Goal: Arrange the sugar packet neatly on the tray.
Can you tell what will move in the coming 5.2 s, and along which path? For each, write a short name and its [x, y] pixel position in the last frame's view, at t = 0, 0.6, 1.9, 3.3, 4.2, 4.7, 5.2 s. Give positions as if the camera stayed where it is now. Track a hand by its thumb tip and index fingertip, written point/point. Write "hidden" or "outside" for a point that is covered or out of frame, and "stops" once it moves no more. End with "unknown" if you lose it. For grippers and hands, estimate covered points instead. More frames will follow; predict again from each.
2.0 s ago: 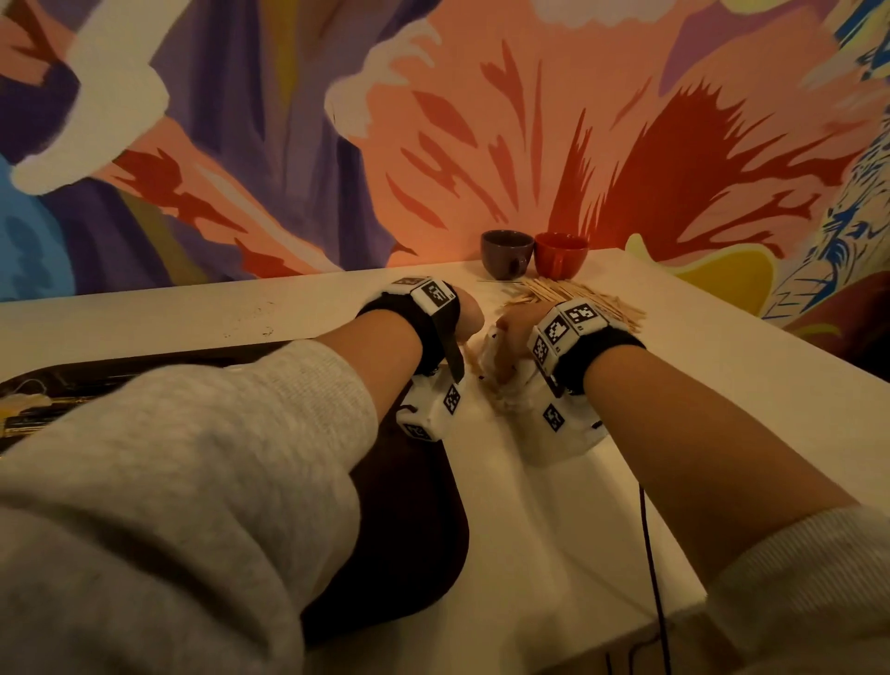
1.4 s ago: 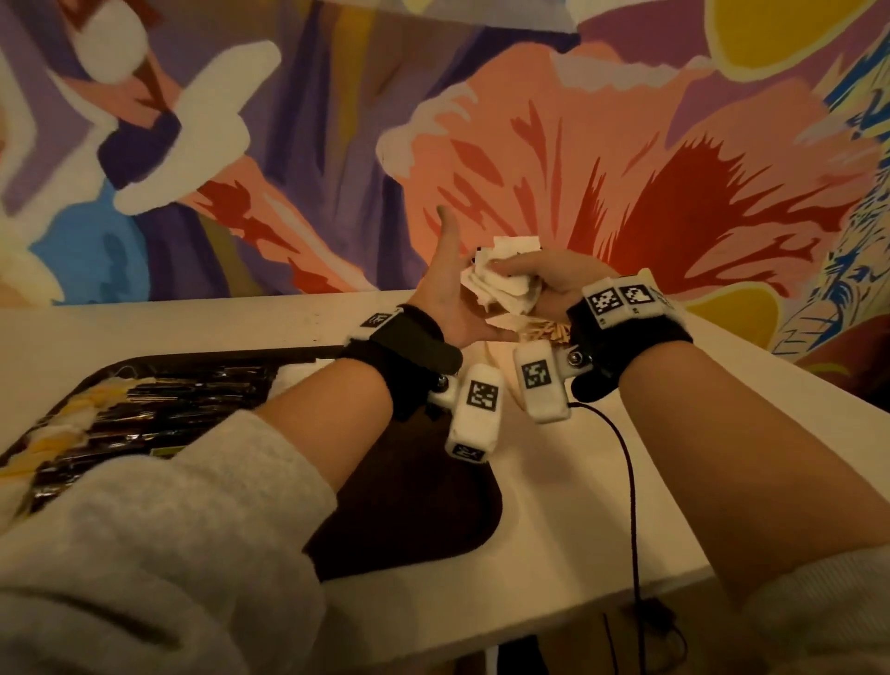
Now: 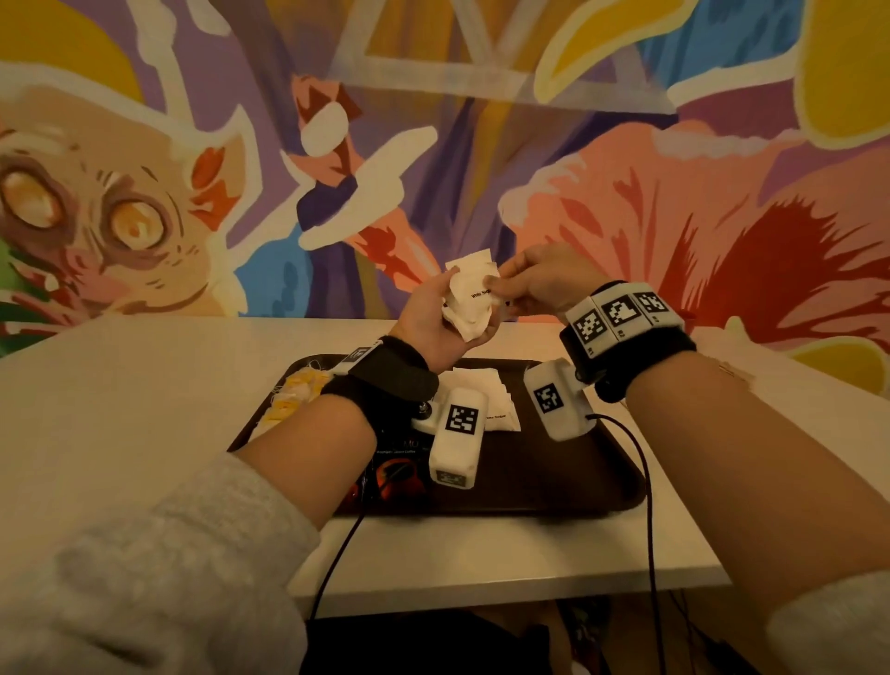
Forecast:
bunch of white sugar packets: [470, 295] [483, 325] hidden [382, 333] [388, 340] [424, 347] [417, 348]
dark brown tray: [442, 434] [442, 434] [430, 404] [417, 405] stops
white sugar packet: hidden [518, 272] [516, 319] [447, 399] [444, 400] [434, 398] [434, 398]
left hand: [464, 273]/[490, 270] [494, 314]/[505, 283] [487, 468]/[481, 458] [383, 296]/[394, 297] [392, 301]/[410, 302] [428, 340]/[438, 300] [441, 358]/[439, 301]
right hand: [482, 286]/[495, 285] [519, 272]/[531, 279] [515, 328]/[515, 324] [473, 371]/[469, 382] [461, 398]/[464, 399] [458, 335]/[451, 345] [441, 356]/[446, 350]

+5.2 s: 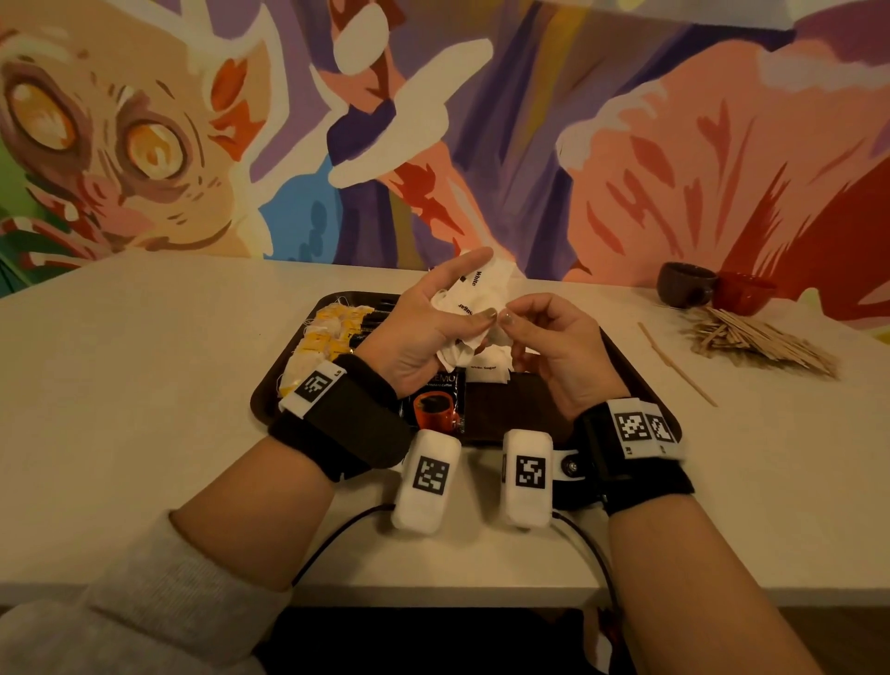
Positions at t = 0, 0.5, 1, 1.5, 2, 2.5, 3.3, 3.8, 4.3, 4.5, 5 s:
bunch of white sugar packets: [470, 306] [450, 322] [458, 319] [463, 303] [455, 305] [455, 312] [458, 314] [457, 306] stops
white sugar packet: hidden [496, 292] [532, 283] [528, 287] [512, 320] [528, 366] stops
white sugar packet: hidden hidden hidden hidden hidden hidden hidden [488, 351] [499, 415] stops
left hand: [499, 320]/[500, 251] [460, 264]/[483, 259] [471, 250]/[462, 259] [497, 303]/[478, 287] [482, 299]/[469, 286] [467, 267]/[470, 282] [468, 267]/[477, 286] [452, 257]/[479, 269] [462, 282]/[470, 281] [463, 282]/[469, 282] [468, 286]/[471, 286]
right hand: [501, 318]/[503, 311] [511, 310]/[518, 314] [530, 305]/[526, 288] [513, 312]/[506, 306] [519, 312]/[517, 313] [543, 375]/[534, 362] [553, 371]/[552, 361] [547, 314]/[544, 317] [519, 316]/[516, 310] [504, 333]/[501, 330] [493, 427]/[525, 435]

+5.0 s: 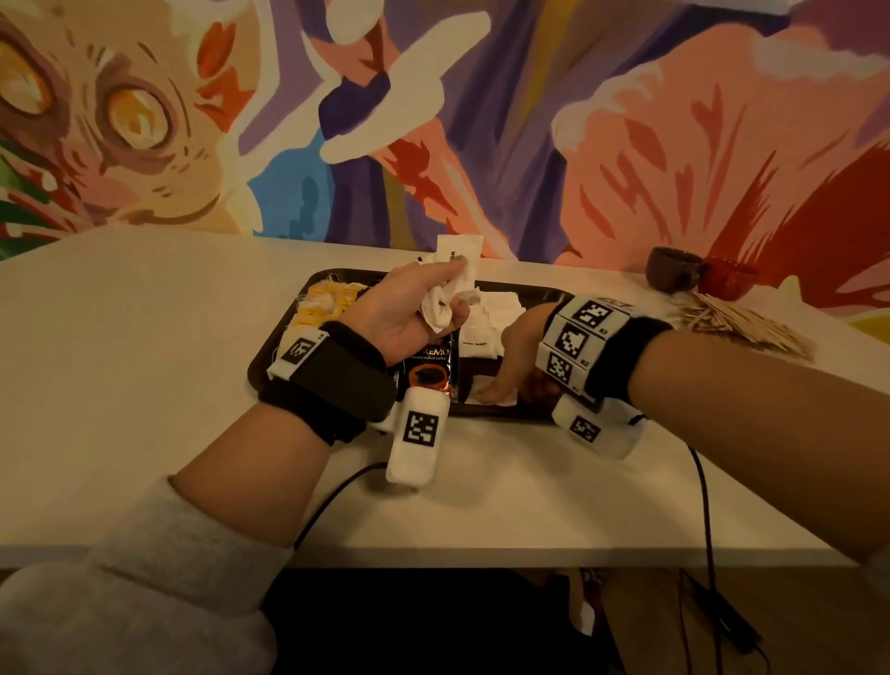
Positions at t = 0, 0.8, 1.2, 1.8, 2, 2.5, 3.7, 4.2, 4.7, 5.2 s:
white sugar packet: [489, 391] [501, 379] [501, 351] [486, 356] stops
white sugar packet: hidden hidden hidden hidden hidden hidden [503, 291] [526, 317] [527, 353] [522, 354]
left hand: [465, 262]/[468, 263] [462, 259]/[468, 261] [460, 258]/[466, 257] [461, 257]/[467, 256] [462, 256]/[469, 255] [451, 240]/[468, 245] [481, 290]/[476, 276] [473, 271]/[470, 274] [474, 268]/[476, 271] [463, 248]/[478, 264]
right hand: [487, 402]/[517, 409] [489, 365]/[497, 349] [496, 327]/[498, 318] [466, 343]/[472, 321] [462, 346]/[468, 322] [494, 241]/[493, 246] [520, 271]/[523, 265] [536, 324]/[528, 306] [544, 353]/[547, 351] [516, 280]/[507, 304]

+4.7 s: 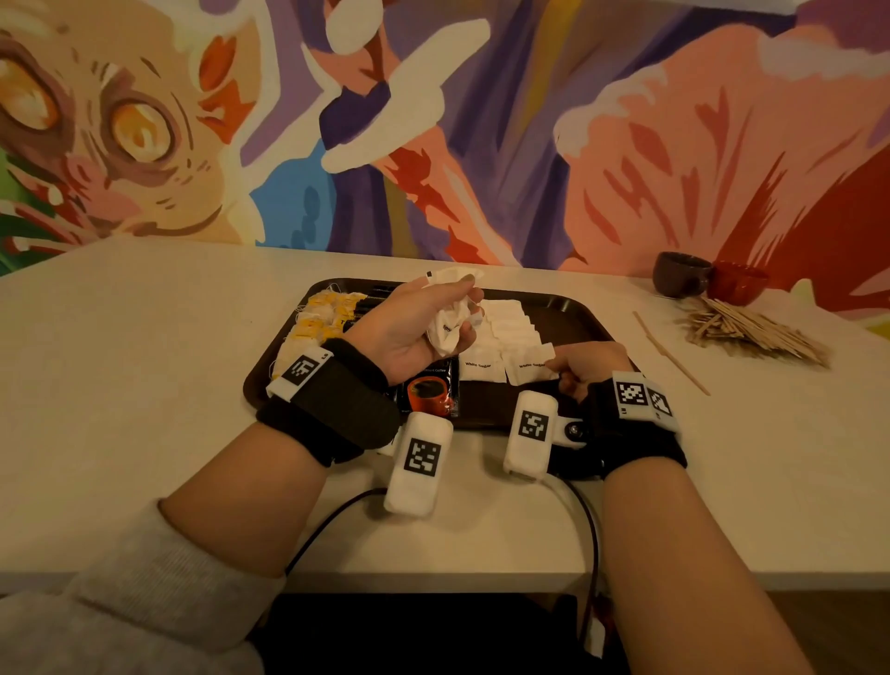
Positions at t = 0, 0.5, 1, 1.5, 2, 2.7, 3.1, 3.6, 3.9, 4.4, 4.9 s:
bunch of white sugar packets: [451, 309] [452, 309] [448, 288] [443, 305] [446, 300] [441, 297] [451, 298] [450, 330] [453, 354] [438, 340] [440, 335]
white sugar packet: hidden hidden [473, 312] [493, 314] [491, 313] [481, 375] stops
white sugar packet: hidden hidden hidden hidden hidden hidden [464, 276] [486, 288] [508, 301] [496, 311] [515, 297]
left hand: [473, 278]/[475, 281] [461, 258]/[477, 274] [466, 280]/[467, 252] [476, 270]/[471, 271] [478, 308]/[475, 285] [454, 276]/[457, 267] [462, 276]/[480, 267] [478, 289]/[497, 283] [493, 311]/[509, 310] [479, 302]/[480, 290] [471, 285]/[479, 287]
right hand: [548, 363]/[551, 360] [516, 289]/[508, 315] [482, 326]/[485, 322] [504, 303]/[510, 276] [502, 307]/[498, 302] [497, 370]/[500, 360] [511, 300]/[507, 314] [509, 297]/[504, 298] [532, 293]/[521, 282] [534, 271]/[509, 287] [525, 305]/[527, 302]

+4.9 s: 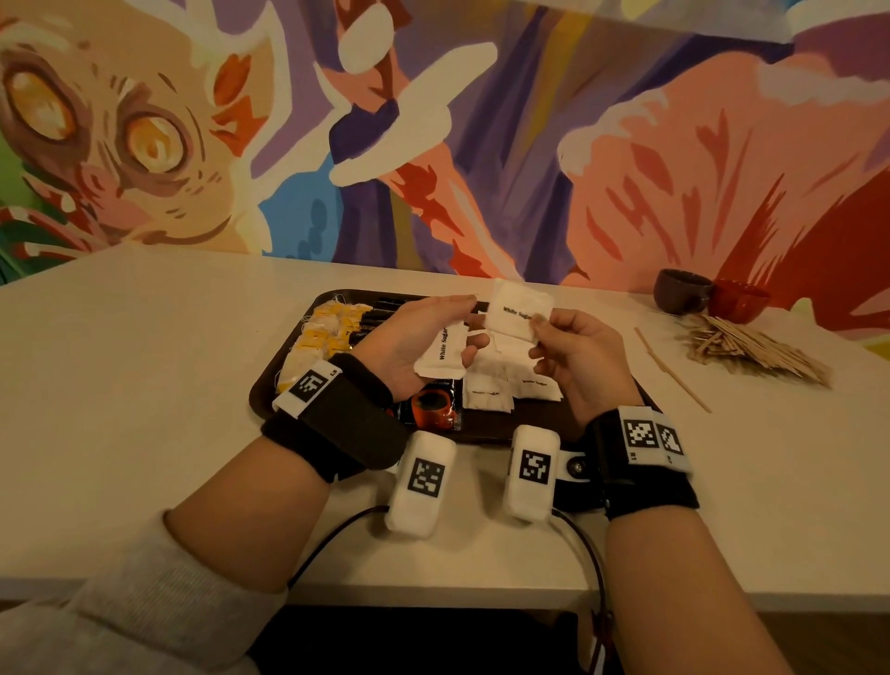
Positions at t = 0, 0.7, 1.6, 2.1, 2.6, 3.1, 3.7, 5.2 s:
white sugar packet: [519, 312] [535, 394] [536, 398] [536, 398] [536, 398] [536, 398] [536, 398] hidden
white sugar packet: hidden hidden [508, 327] [497, 314] [511, 351] [496, 400] [491, 406] [491, 406]
white sugar packet: hidden hidden [456, 332] [450, 338] [439, 324] [438, 325] [457, 332] [546, 414]
left hand: [477, 300]/[484, 302] [470, 279]/[477, 299] [468, 278]/[490, 289] [496, 327]/[493, 291] [461, 279]/[466, 286] [443, 274]/[464, 298] [460, 282]/[485, 301] [509, 286]/[528, 273]
right hand: [529, 320]/[531, 317] [558, 394]/[556, 395] [521, 324]/[535, 315] [518, 309]/[507, 300] [524, 346]/[514, 330] [501, 390]/[500, 372] [497, 324]/[495, 335] [550, 374]/[549, 365]

